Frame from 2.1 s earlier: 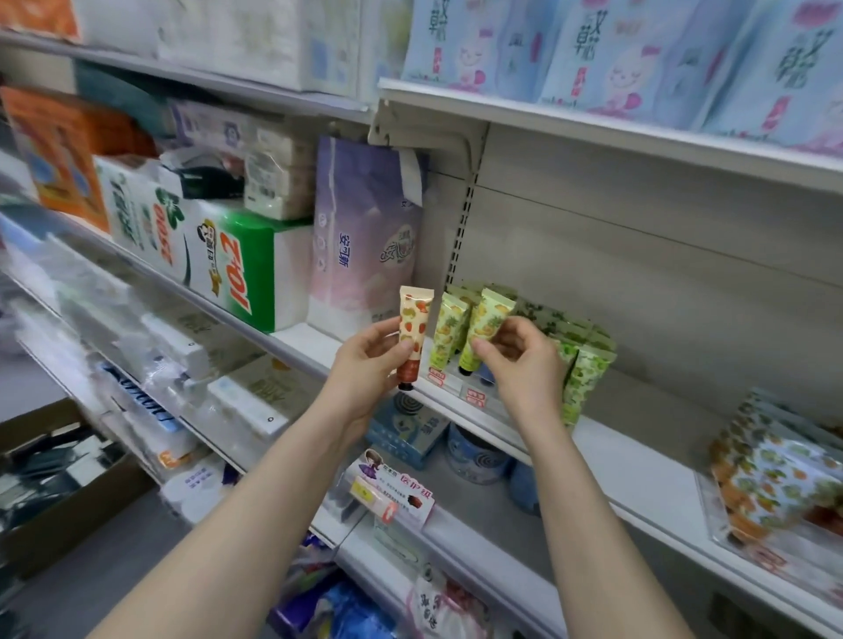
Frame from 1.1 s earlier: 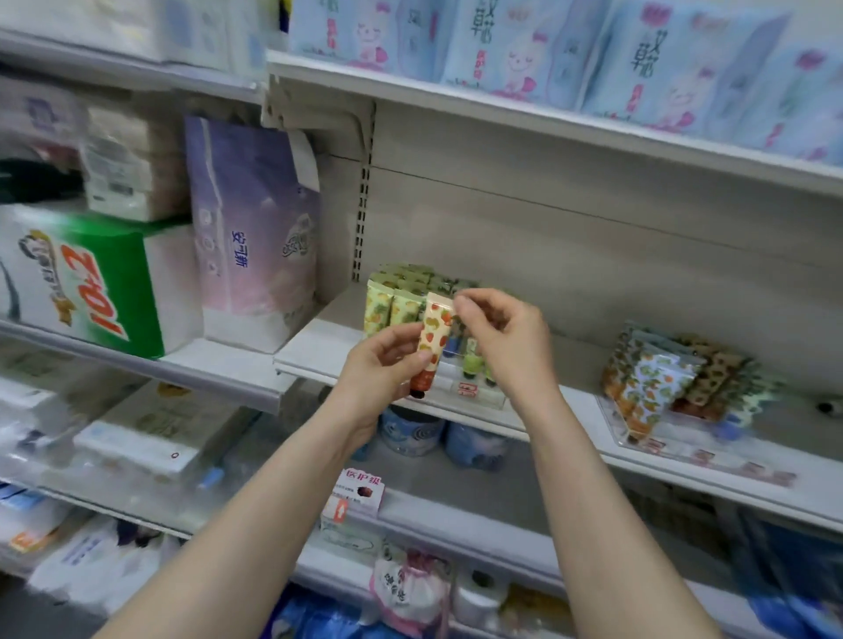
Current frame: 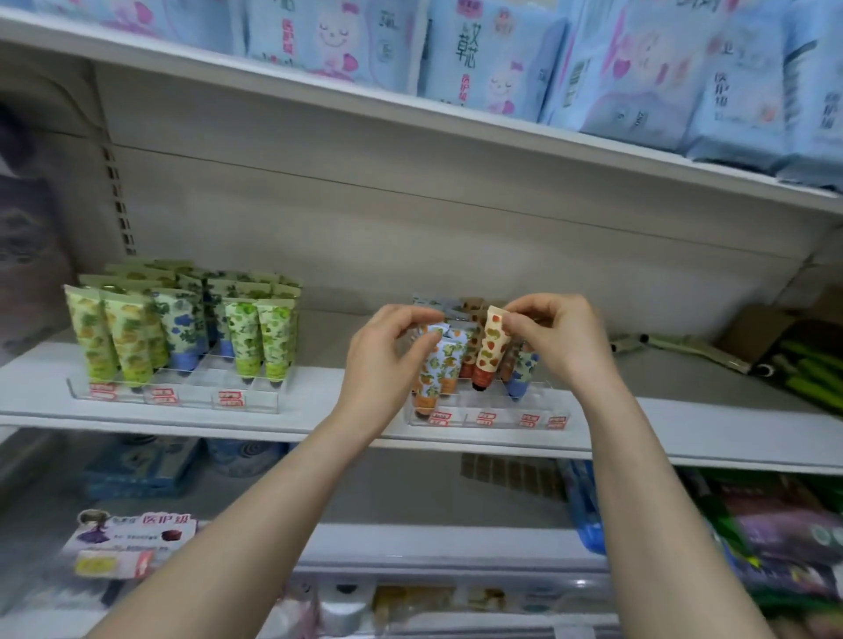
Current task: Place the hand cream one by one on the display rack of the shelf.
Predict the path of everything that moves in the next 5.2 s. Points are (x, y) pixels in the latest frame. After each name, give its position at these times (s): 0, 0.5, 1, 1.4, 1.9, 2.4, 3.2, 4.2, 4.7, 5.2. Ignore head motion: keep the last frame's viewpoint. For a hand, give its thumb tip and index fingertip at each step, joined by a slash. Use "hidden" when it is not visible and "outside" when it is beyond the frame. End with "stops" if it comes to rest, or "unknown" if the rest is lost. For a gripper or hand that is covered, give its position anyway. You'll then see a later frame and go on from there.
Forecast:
green leaf print hand cream tube: (669, 344) (669, 344) (669, 344) (669, 344) (669, 344) (669, 344) (688, 346) (668, 369) (680, 352) (635, 382)
cream hand cream tube with red fruit print: (721, 357) (721, 357) (721, 357) (721, 357) (721, 357) (721, 357) (717, 354) (696, 375) (729, 363) (690, 381)
left hand: (435, 332)/(444, 316) (436, 324)/(444, 311) (448, 325)/(459, 313) (536, 373)/(553, 357) (814, 451)/(834, 429) outside (698, 350)/(697, 332) (680, 356)/(677, 347) (729, 366)/(714, 355) (690, 389)/(669, 385)
right hand: (505, 314)/(500, 313) (493, 326)/(489, 319) (521, 326)/(509, 309) (610, 395)/(601, 368) outside outside (743, 359)/(733, 344) (735, 373)/(720, 377) (759, 362)/(758, 354) (723, 374)/(712, 368)

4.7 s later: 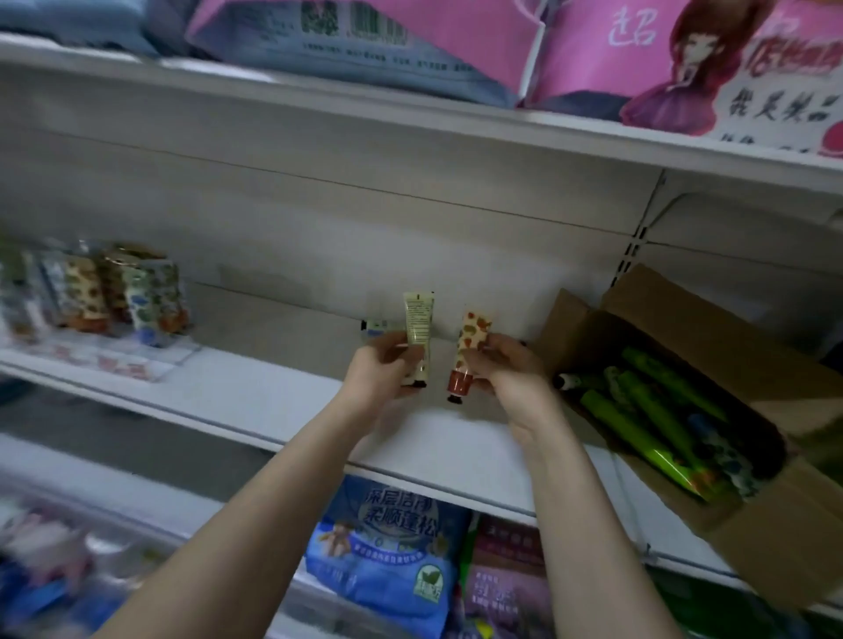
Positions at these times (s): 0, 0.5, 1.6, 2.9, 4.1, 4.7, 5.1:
green leaf print hand cream tube: (418, 336) (294, 352) (0, 314) (12, 286) outside outside outside
cream hand cream tube with red fruit print: (468, 356) (351, 358) (110, 283) (112, 299) stops
left hand: (419, 349)/(420, 337) (285, 356)/(288, 353) outside outside outside outside outside
right hand: (467, 351)/(467, 340) (340, 345)/(341, 338) (47, 249)/(69, 268) (29, 225)/(38, 222) outside outside outside

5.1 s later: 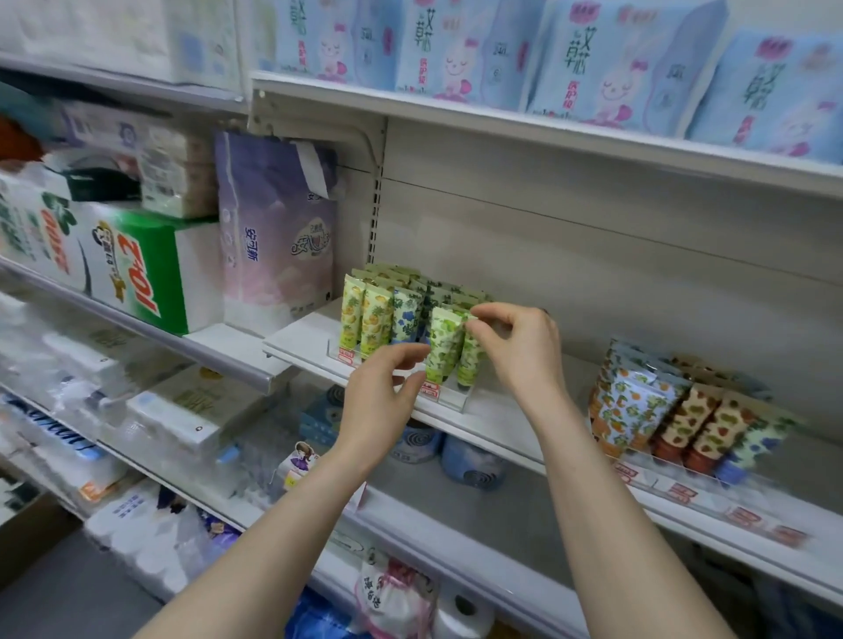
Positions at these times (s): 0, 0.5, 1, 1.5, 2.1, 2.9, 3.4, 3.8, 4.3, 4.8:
left hand: (422, 371)/(431, 347) (548, 364)/(563, 341) outside outside outside outside outside outside outside outside
right hand: (468, 317)/(470, 309) (610, 355)/(604, 348) outside outside outside outside outside outside outside outside

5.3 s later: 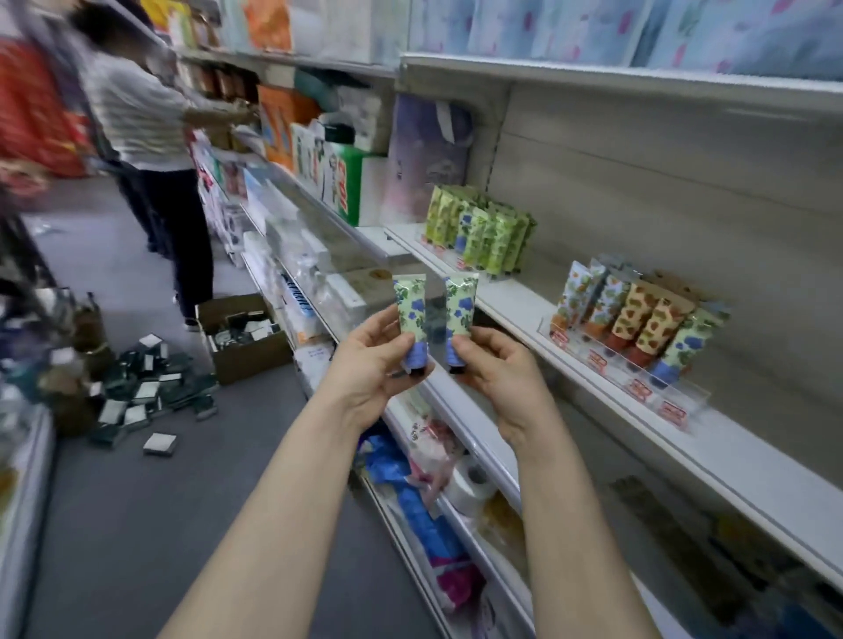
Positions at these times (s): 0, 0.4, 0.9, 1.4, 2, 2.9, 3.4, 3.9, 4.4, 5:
blueberry print hand cream tube: (411, 321) (320, 282) (311, 220) (375, 203) (408, 195) (428, 187) (432, 195) (449, 210) (444, 221) (444, 220)
blueberry print hand cream tube: (460, 320) (360, 278) (339, 219) (389, 196) (433, 175) (442, 206) stops
left hand: (415, 340)/(411, 312) (323, 295)/(319, 270) (313, 226)/(308, 206) (371, 207)/(374, 194) (401, 198)/(406, 182) (418, 192)/(428, 176) (426, 202)/(436, 187) (420, 200)/(426, 182) (418, 201)/(424, 186) (425, 204)/(431, 190)
right hand: (451, 341)/(454, 335) (353, 297)/(356, 296) (335, 232)/(339, 230) (387, 213)/(402, 199) (445, 169)/(471, 173) (469, 197)/(477, 201) (433, 156)/(438, 162) (455, 181)/(453, 186) (450, 193)/(453, 195) (449, 198)/(458, 198)

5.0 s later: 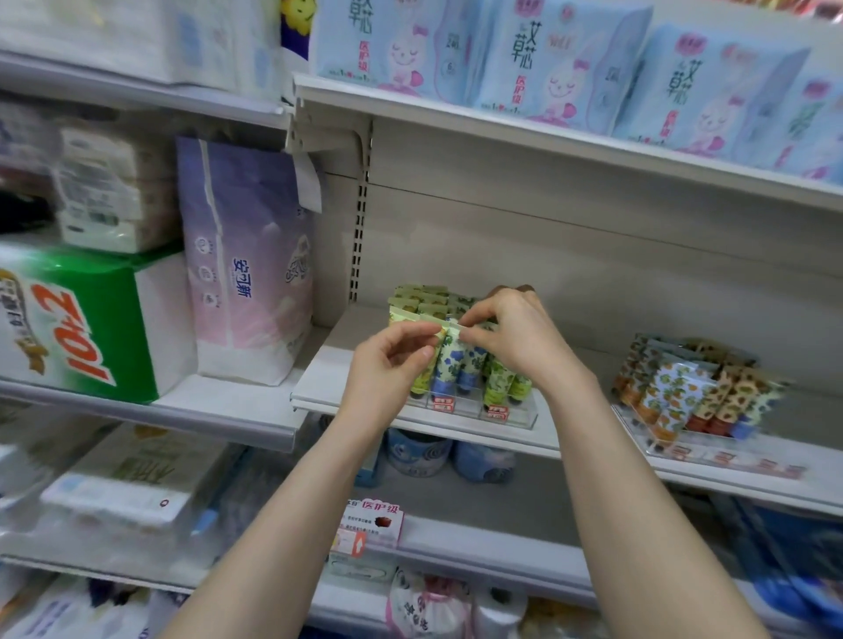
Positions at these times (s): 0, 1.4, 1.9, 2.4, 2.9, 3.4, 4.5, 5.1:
left hand: (430, 352)/(440, 329) outside outside outside outside outside outside outside
right hand: (456, 327)/(457, 319) outside outside outside outside outside outside outside

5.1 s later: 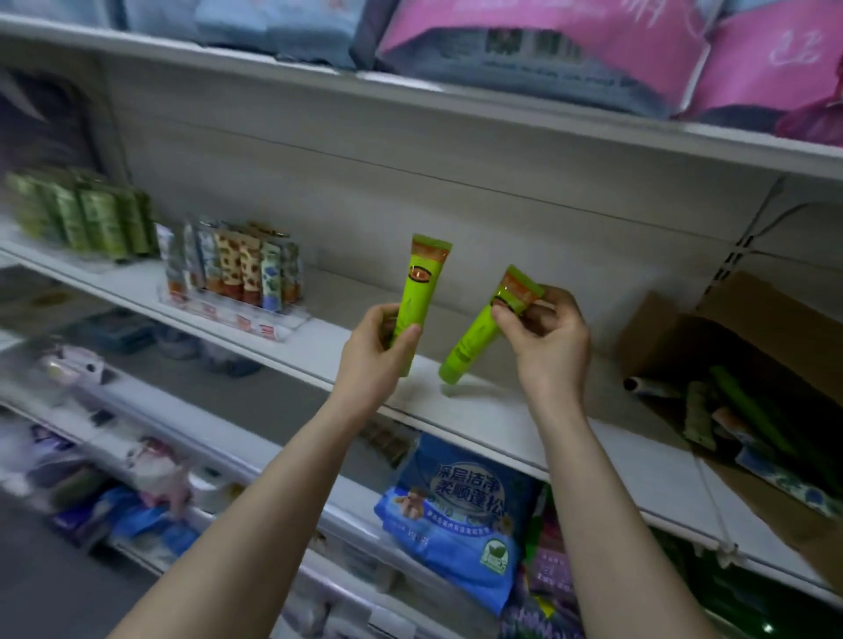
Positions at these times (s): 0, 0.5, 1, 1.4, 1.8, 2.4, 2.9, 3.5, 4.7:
long lime green tube with orange band: (487, 325) (336, 259) (294, 224) (292, 221) (285, 233) (245, 223) stops
long lime green tube with orange band: (416, 300) (258, 237) (198, 212) (212, 205) (211, 208) (233, 208) (269, 220) (277, 251) (292, 253)
left hand: (418, 325)/(409, 313) (271, 264)/(269, 250) (217, 237)/(221, 224) (230, 231)/(231, 219) (231, 233)/(232, 219) (253, 236)/(251, 219) (251, 238)/(254, 223) (236, 242)/(242, 228) (529, 327)/(540, 315)
right hand: (494, 309)/(521, 300) (350, 249)/(364, 233) (317, 214)/(328, 199) (313, 217)/(323, 199) (306, 225)/(314, 210) (304, 185)/(307, 185) (286, 202)/(295, 204) (296, 245)/(297, 234) (582, 347)/(590, 334)

